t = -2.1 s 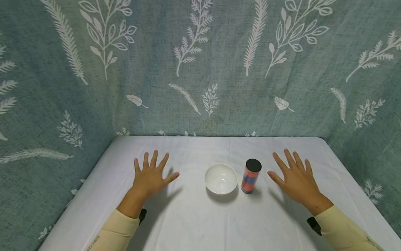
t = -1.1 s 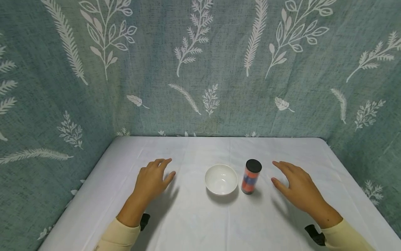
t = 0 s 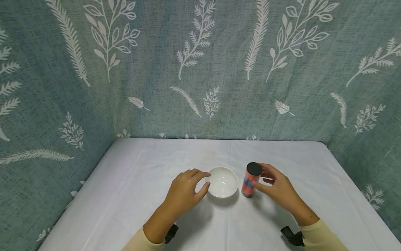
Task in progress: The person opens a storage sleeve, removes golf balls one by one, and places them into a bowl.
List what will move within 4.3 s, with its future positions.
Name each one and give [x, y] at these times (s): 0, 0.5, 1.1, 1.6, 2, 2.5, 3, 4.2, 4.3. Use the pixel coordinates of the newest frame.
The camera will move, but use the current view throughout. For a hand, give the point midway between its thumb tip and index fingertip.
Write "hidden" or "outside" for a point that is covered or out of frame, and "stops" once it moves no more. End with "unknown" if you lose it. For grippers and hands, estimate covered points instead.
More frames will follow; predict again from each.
clear plastic golf ball tube: [251, 181] [250, 182] [250, 183] [250, 185] [250, 187] [249, 191] [246, 197] [242, 201] [242, 200]
black tube cap: [254, 169] [254, 169] [255, 170] [253, 171] [251, 171] [245, 176] [237, 184] [228, 196] [227, 195]
orange golf ball: [253, 177] [252, 178] [252, 179] [251, 180] [251, 181] [247, 186] [243, 192] [237, 199] [236, 199]
blue golf ball: [249, 183] [249, 184] [249, 184] [248, 187] [248, 189] [249, 194] [249, 199] [247, 203] [247, 202]
red-orange golf ball: [248, 190] [248, 191] [248, 191] [248, 195] [250, 197] [251, 202] hidden [255, 206] [255, 205]
left hand: [205, 179] [210, 180] [209, 179] [208, 179] [208, 178] [209, 178] [215, 182] [227, 195] [226, 194]
right hand: [247, 172] [245, 174] [244, 177] [243, 177] [242, 178] [239, 184] [233, 191] [227, 200] [227, 200]

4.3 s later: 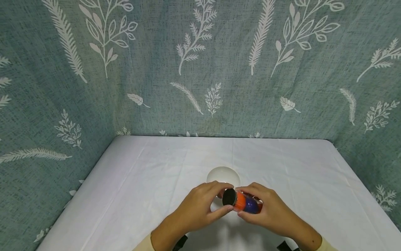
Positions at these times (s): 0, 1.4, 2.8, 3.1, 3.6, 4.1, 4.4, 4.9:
black tube cap: [229, 197] [225, 198] [224, 200] [224, 199] [224, 196] [224, 193] stops
left hand: [229, 196] [224, 195] [223, 197] [223, 195] [223, 193] [222, 190] stops

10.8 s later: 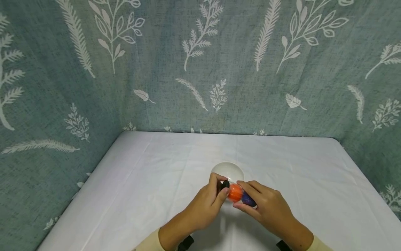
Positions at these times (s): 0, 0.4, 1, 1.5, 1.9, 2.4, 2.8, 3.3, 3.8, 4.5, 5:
clear plastic golf ball tube: [246, 197] [245, 197] [246, 196] [251, 192] [253, 190] [254, 190] [253, 190] [254, 191] [253, 191] [255, 190] [256, 191]
black tube cap: [225, 186] [225, 186] [221, 184] [214, 192] [218, 205] [219, 212] [218, 213] [217, 215] stops
orange golf ball: [235, 193] [235, 193] [236, 192] [241, 187] [242, 185] [243, 185] stops
blue golf ball: [249, 199] [249, 199] [250, 198] [255, 194] [257, 192] [258, 191] [257, 192] [258, 191] [257, 192] [259, 191] [260, 192]
left hand: [224, 183] [223, 182] [218, 180] [209, 190] [214, 205] [216, 212] [215, 214] [212, 215] [212, 214] [223, 181] [233, 184]
right hand: [229, 193] [229, 194] [231, 193] [236, 189] [238, 187] stops

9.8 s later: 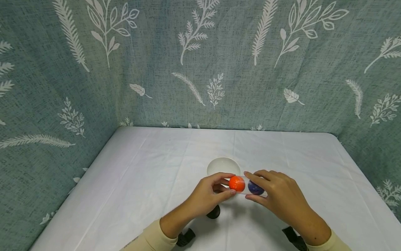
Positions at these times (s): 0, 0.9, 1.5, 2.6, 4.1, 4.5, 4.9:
orange golf ball: [237, 184] [227, 172] [227, 169] [231, 176] stops
left hand: [231, 183] [221, 173] [220, 168] [224, 176] [232, 181] [235, 183] [236, 184]

